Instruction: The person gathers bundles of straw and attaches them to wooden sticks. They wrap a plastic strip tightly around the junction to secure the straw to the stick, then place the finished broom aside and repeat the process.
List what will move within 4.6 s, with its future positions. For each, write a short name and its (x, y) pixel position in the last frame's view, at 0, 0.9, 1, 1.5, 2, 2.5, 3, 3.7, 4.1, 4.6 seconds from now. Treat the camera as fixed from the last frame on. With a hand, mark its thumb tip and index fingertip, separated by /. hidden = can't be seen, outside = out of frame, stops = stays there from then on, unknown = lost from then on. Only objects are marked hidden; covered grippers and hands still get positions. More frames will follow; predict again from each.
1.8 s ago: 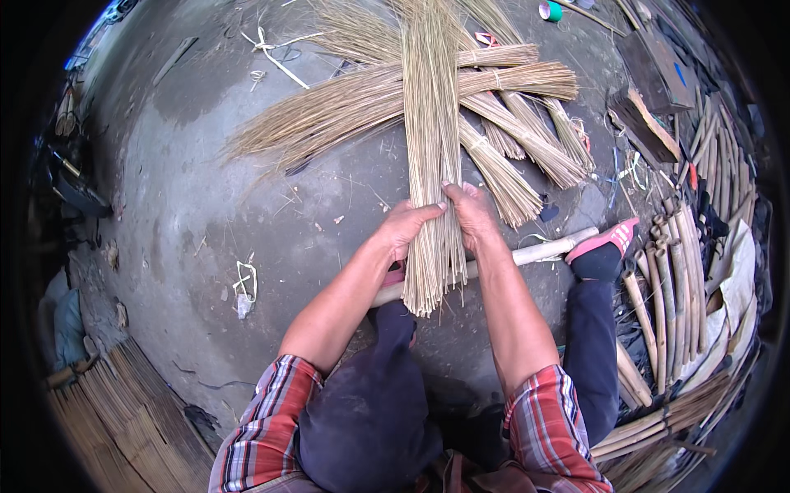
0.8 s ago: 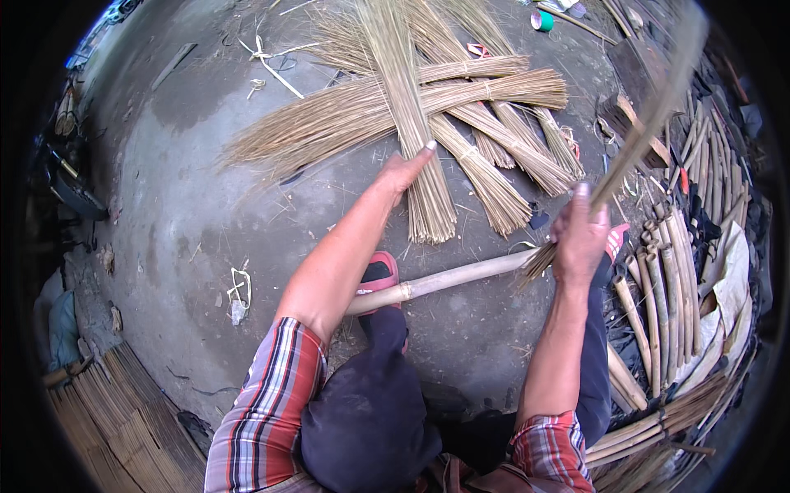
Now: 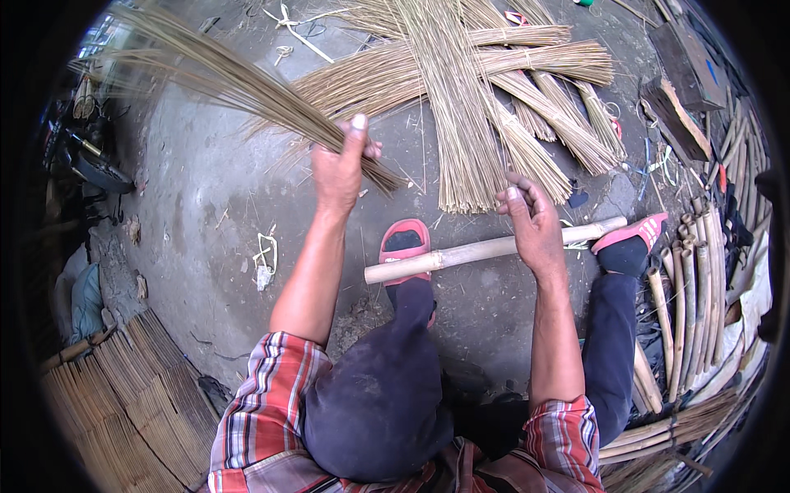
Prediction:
thin bunch of straw: (259, 96) (416, 110) (500, 116) (271, 119) (252, 180) (291, 189) (409, 285) (404, 284) (396, 298) (396, 298)
pale wooden stick: (494, 248) (494, 248) (496, 246) (479, 183) (495, 183) (550, 192) (590, 221) (568, 227) stops
left hand: (357, 114)/(361, 144) (406, 226)/(395, 212) (394, 275)/(385, 262) (335, 175)/(370, 139) (411, 150)/(400, 131) (436, 201)/(419, 165) (461, 279)/(451, 262) (469, 285)/(461, 286) (468, 289)/(465, 285) (459, 287)/(450, 276)
right hand: (511, 190)/(507, 176) (469, 218)/(474, 221) (500, 210)/(499, 212) (426, 174)/(436, 160) (431, 153)/(420, 142) (425, 178)/(427, 167) (481, 250)/(476, 229) (486, 247)/(477, 247) (473, 244)/(477, 242) (499, 251)/(499, 252)

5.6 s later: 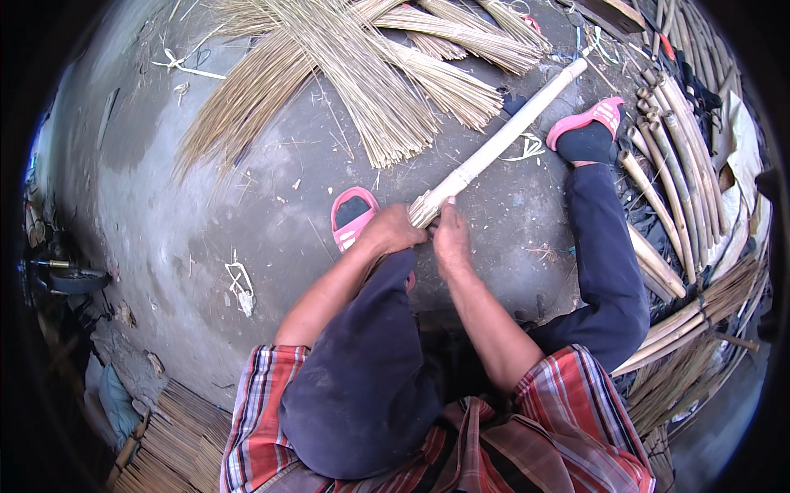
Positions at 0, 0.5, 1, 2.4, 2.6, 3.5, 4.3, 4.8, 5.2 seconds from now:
thin bunch of straw: (420, 212) (419, 216) (419, 214) (363, 277) (362, 272) (388, 202) (393, 193) (307, 280) (313, 273)
pale wooden stick: (500, 141) (500, 141) (500, 140) (502, 140) (501, 135) (490, 120) (495, 121) (491, 135) (490, 136)
dark binding strip: hidden hidden hidden hidden hidden (626, 198) (743, 278) (488, 189) (502, 179)
left hand: (427, 235)/(420, 227) (427, 236)/(422, 228) (425, 237)/(419, 232) (431, 242)/(414, 240) (415, 231)/(399, 225) (399, 221)/(382, 219) (401, 214)/(379, 204) (408, 214)/(392, 206) (406, 215)/(392, 206)
right hand: (451, 200)/(430, 205) (465, 200)/(422, 196) (455, 193)/(416, 194) (421, 212)/(421, 207) (429, 201)/(420, 180) (628, 197)/(625, 200) (763, 335)/(771, 300) (508, 197)/(509, 193) (463, 211)/(452, 197)

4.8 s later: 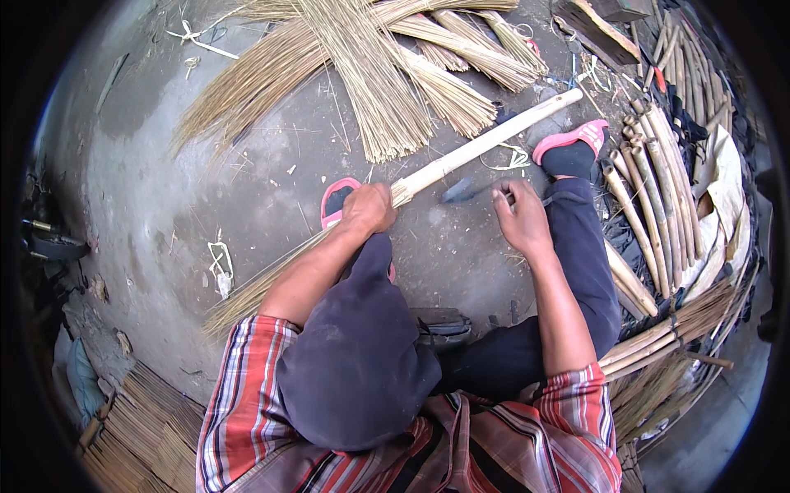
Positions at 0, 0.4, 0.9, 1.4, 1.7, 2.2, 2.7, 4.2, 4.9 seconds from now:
thin bunch of straw: (290, 265) (297, 258) (299, 261) (299, 266) (302, 262) (354, 266) (256, 306) (298, 270) (295, 266)
pale wooden stick: (481, 144) (481, 145) (483, 143) (485, 144) (483, 144) (540, 173) (508, 147) (496, 158) (497, 153)
dark binding strip: (475, 191) (487, 186) (454, 214) (470, 213) (417, 221) (426, 236) (414, 202) (419, 214) (411, 207)
left hand: (395, 211)/(380, 202) (393, 211)/(380, 202) (390, 210)/(381, 201) (385, 206)/(380, 194) (390, 209)/(385, 202) (433, 260)/(429, 253) (422, 222)/(404, 211) (408, 222)/(394, 200) (398, 216)/(391, 191)
right hand: (493, 200)/(494, 197) (448, 213)/(438, 199) (419, 208)/(418, 211) (397, 189)/(408, 203) (421, 227)/(419, 241) (434, 227)/(435, 215) (422, 184)/(431, 198) (433, 217)/(422, 227) (424, 204)/(412, 214)

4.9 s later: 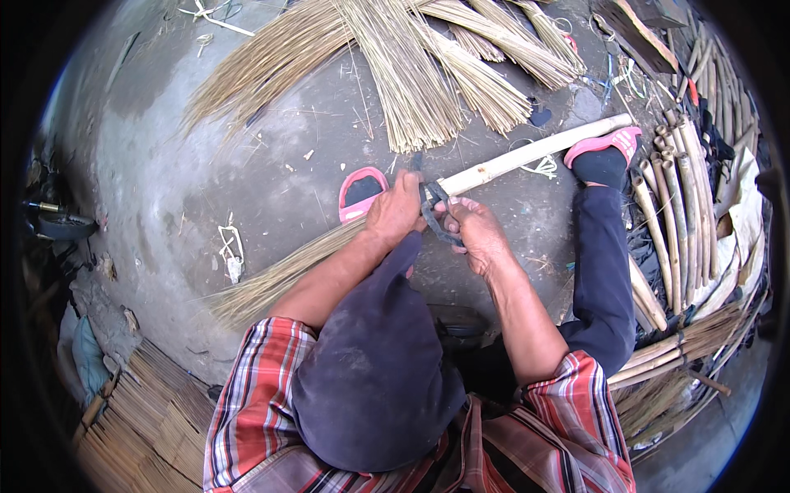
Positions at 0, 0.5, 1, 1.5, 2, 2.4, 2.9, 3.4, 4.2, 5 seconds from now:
thin bunch of straw: (309, 256) (308, 253) (309, 247) (312, 247) (285, 281) (286, 272) (316, 244) (317, 247) (318, 249) (371, 263)
pale wooden stick: (528, 153) (529, 145) (529, 149) (530, 135) (586, 172) (555, 139) (539, 157) (544, 153) (541, 148) (583, 152)
dark binding strip: (436, 203) (435, 198) (434, 201) (433, 194) (451, 221) (445, 194) (431, 175) (430, 174) (442, 207) (456, 211)
left hand: (420, 210)/(415, 184) (416, 203)/(417, 178) (416, 197)/(411, 182) (415, 194)/(410, 189) (447, 251)/(438, 239) (452, 214)/(439, 191) (434, 213)/(424, 188) (433, 214)/(424, 189) (432, 210)/(424, 185) (467, 233)/(455, 230)
right hand: (449, 201)/(436, 211) (449, 198)/(437, 205) (450, 198)/(436, 208) (440, 234)/(434, 253) (466, 228)/(465, 229) (475, 193)/(475, 203) (442, 147)/(439, 185) (432, 180)/(442, 189) (458, 247)/(449, 265) (473, 215)/(465, 209)

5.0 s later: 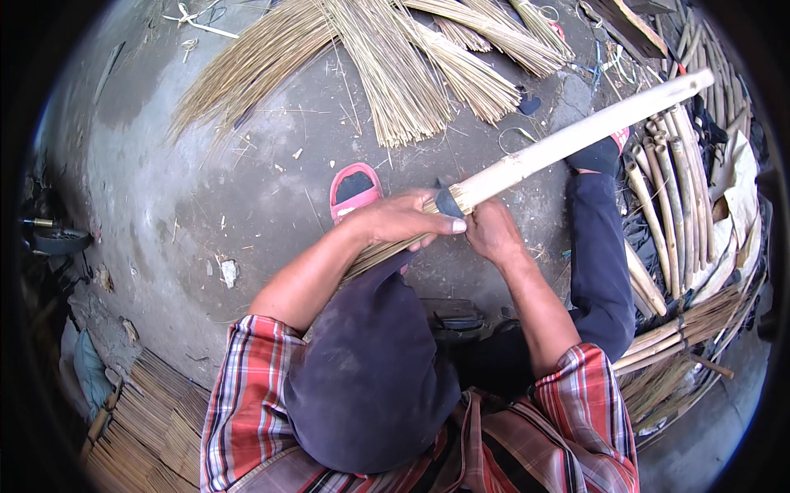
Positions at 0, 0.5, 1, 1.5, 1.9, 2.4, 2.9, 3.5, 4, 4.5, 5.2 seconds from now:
thin bunch of straw: (364, 259) (306, 242) (312, 241) (368, 243) (300, 265) (360, 249) (347, 274) (302, 264) (295, 266) (360, 256) (264, 301)
pale wooden stick: (574, 138) (527, 140) (532, 138) (537, 155) (518, 134) (526, 153) (518, 149) (515, 138) (514, 138) (520, 146) (521, 136)
dark binding strip: (448, 203) (432, 168) (428, 179) (437, 203) (434, 183) (440, 204) (431, 210) (426, 193) (434, 199) (437, 200) (433, 193)
left hand: (460, 224)/(447, 222) (424, 204)/(417, 172) (420, 199)/(417, 168) (439, 220)/(435, 216) (423, 204)/(411, 190) (434, 226)/(432, 229) (437, 232)/(430, 228) (423, 205)/(401, 192) (423, 196)/(401, 189) (435, 185)/(441, 214) (434, 209)/(420, 196)
right hand: (465, 206)/(457, 200) (447, 149)/(433, 172) (438, 192)/(436, 204) (447, 206)/(441, 220) (438, 184)/(437, 195) (452, 215)/(451, 222) (442, 204)/(441, 219) (440, 202)/(437, 220) (464, 254)/(461, 275) (443, 213)/(440, 219) (437, 175)/(438, 162)

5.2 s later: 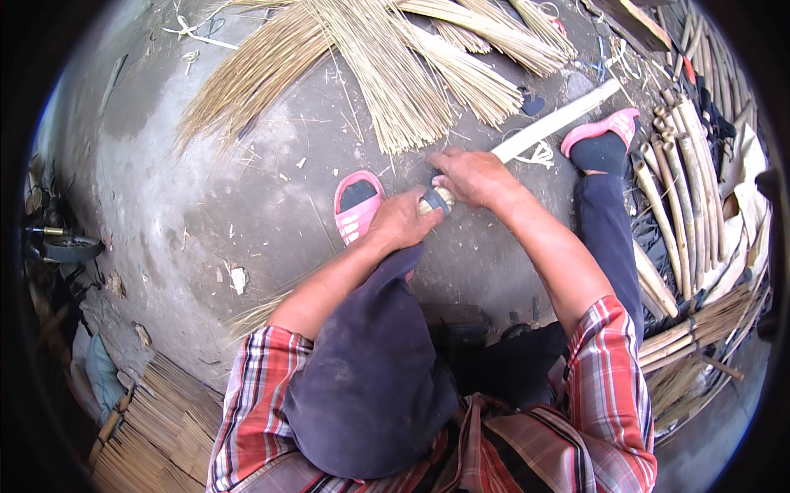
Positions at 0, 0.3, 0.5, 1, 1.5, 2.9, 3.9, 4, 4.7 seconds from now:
thin bunch of straw: (272, 308) (272, 306) (266, 320) (264, 327) hidden (313, 398) (737, 344) (735, 347) (731, 349)
pale wooden stick: (525, 138) (516, 139) (518, 139) (526, 143) (524, 148) (546, 117) (665, 381) (665, 382) (654, 368)
dark binding strip: (437, 200) (432, 199) (433, 200) (437, 199) (437, 202) (445, 187) (712, 345) (713, 346) (704, 353)
left hand: (438, 215)/(424, 202) (442, 215)/(426, 203) (442, 212)/(431, 208) (442, 203)/(428, 201) (439, 208)/(422, 202) (402, 179)/(380, 145) (562, 230)/(612, 181) (555, 226)/(605, 175) (545, 249)/(562, 178)
right hand: (440, 181)/(441, 168) (435, 187)/(445, 185) (445, 202)/(451, 206) (442, 219)/(450, 220) (443, 216)/(454, 214) (531, 159)/(543, 112) (603, 358)/(596, 363) (609, 360)/(602, 365) (642, 282)/(640, 275)

